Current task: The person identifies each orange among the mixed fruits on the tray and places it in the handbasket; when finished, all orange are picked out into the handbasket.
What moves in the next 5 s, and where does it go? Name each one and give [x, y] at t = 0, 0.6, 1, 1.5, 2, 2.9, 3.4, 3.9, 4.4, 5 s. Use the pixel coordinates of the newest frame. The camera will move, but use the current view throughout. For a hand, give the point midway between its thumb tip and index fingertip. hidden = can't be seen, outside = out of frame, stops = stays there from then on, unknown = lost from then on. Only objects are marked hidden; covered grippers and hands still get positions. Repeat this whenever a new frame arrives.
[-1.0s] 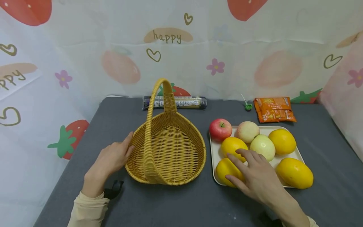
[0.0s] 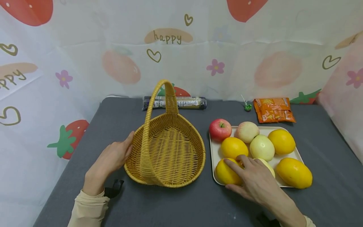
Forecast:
orange: [230, 172] [230, 172] [231, 172] [233, 161] [222, 147] [192, 146] [183, 153] [182, 159] stops
right hand: [220, 170] [221, 169] [222, 168] [224, 157] [215, 145] [185, 144] [177, 151] [176, 157] stops

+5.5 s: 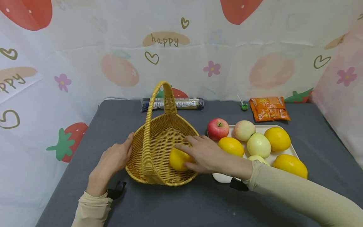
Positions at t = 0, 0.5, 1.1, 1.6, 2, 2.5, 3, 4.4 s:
orange: [230, 148] [230, 148] [228, 148] [227, 148] [227, 148] [227, 149] [227, 147] [182, 128]
right hand: [177, 153] [207, 137] [218, 149] [218, 149] [218, 148] [218, 149] [218, 147] [176, 130]

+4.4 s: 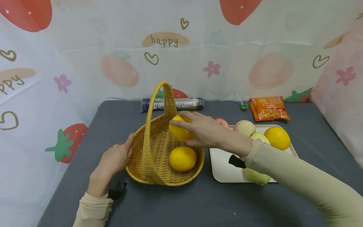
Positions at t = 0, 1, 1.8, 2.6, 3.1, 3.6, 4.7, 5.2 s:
orange: [182, 128] [179, 139] [180, 144] stops
right hand: [176, 130] [174, 140] [175, 144] [180, 138] [226, 124] [265, 122] [262, 131] [262, 132]

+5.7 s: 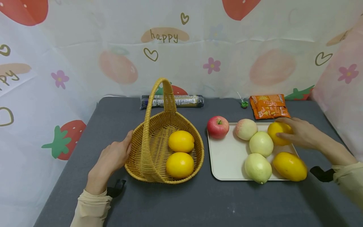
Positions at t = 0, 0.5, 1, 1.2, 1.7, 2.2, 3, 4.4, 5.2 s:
orange: [281, 133] [271, 118] [229, 120] [214, 125] [194, 136] [189, 144] [190, 146] [188, 145] [187, 155]
right hand: [266, 126] [259, 115] [220, 119] [206, 125] [187, 138] [183, 146] [186, 148] [183, 146] [185, 154]

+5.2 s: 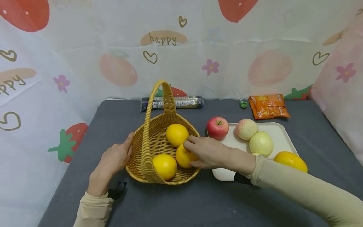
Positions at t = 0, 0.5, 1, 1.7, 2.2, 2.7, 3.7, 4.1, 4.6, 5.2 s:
orange: [291, 163] [291, 163] [291, 163] [291, 163] [291, 163] [288, 165] [294, 156] [279, 136] [232, 128] [190, 128]
right hand: [185, 155] [185, 155] [185, 155] [222, 137] [271, 144] [271, 156] [276, 149] [266, 131] [223, 127] [184, 128]

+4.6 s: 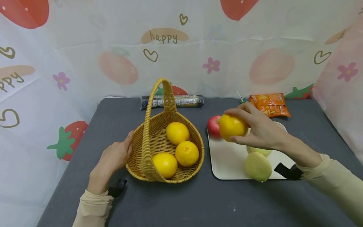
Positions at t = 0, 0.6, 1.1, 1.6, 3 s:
orange: [233, 127] [190, 127] [167, 134] [160, 139] [147, 144]
right hand: [223, 126] [184, 127] [163, 132] [155, 140] [160, 145]

